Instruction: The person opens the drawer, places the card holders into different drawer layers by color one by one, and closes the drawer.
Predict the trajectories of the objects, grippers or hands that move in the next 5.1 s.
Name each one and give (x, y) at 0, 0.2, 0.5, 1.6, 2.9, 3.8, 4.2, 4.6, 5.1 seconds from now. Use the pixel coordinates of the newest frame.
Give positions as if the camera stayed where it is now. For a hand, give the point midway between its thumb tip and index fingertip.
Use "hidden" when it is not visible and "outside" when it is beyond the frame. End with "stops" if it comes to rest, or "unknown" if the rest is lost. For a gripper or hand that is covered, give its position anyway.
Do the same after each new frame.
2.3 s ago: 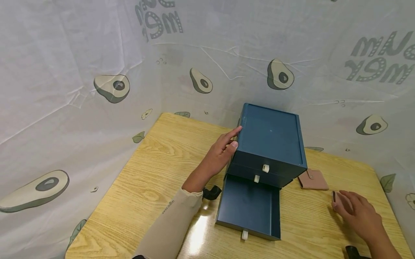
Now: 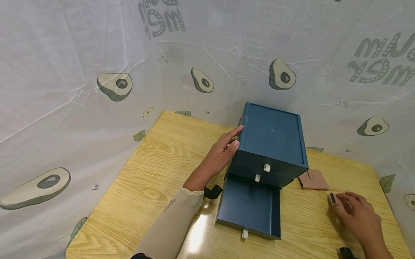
pink card holder: (344, 206) (344, 205) (340, 204) (315, 205) (278, 204) (260, 206) (255, 208) (252, 211) (254, 211)
right hand: (331, 196) (331, 196) (326, 196) (301, 201) (267, 202) (248, 202) (246, 202) (253, 201) (262, 203)

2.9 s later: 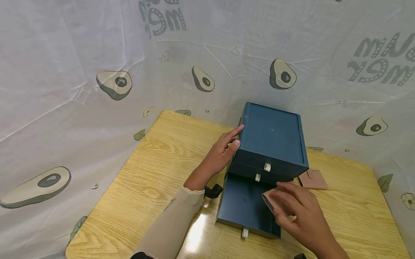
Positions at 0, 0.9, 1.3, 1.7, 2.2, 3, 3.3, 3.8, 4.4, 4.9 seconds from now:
pink card holder: (278, 203) (260, 205) (255, 207) stops
right hand: (268, 201) (250, 201) (247, 200) (254, 200) (263, 202) (285, 202) (292, 202) (298, 196) (299, 191) (301, 187)

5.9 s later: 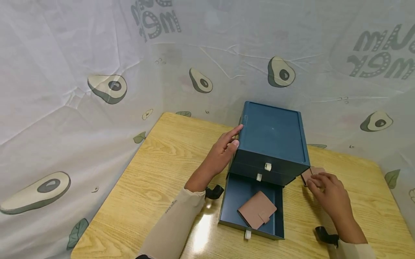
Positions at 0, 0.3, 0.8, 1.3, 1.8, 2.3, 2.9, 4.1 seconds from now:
right hand: (305, 180) (305, 178) (304, 177) (303, 178) (303, 174) (304, 170) stops

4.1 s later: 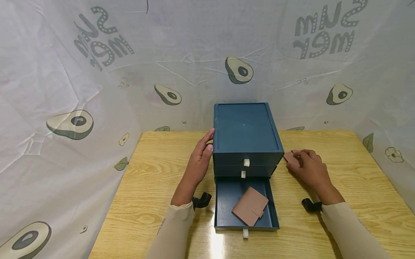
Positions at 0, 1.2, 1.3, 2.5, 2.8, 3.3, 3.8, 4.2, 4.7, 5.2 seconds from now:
pink card holder: (295, 159) (294, 161) (294, 161) (297, 163) (300, 166) (297, 173) (287, 183) (274, 186) (261, 192) (252, 194)
right hand: (286, 159) (288, 162) (288, 162) (289, 163) (293, 167) (290, 175) (279, 186) (267, 188) (253, 194) (242, 196)

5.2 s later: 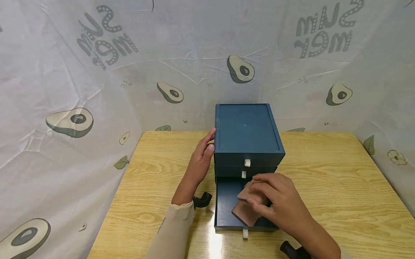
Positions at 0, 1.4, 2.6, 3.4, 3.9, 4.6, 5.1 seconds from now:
pink card holder: (253, 193) (234, 191) stops
blue plastic drawer with white pull tab: (246, 205) (246, 205) (246, 205) (246, 205) (247, 201) (247, 200) (246, 195)
right hand: (244, 195) (249, 200) (241, 241) (236, 237) (236, 233) (236, 229) (235, 219)

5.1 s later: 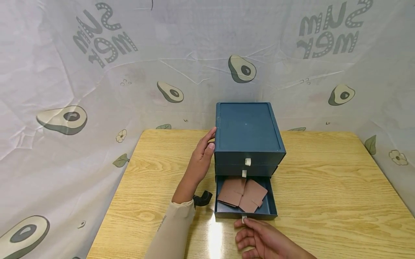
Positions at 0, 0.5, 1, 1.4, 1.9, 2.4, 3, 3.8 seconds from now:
blue plastic drawer with white pull tab: (245, 198) (241, 195) (241, 188) (240, 185) (240, 183) stops
right hand: (234, 222) (230, 210) (230, 196) (231, 189) (231, 186) stops

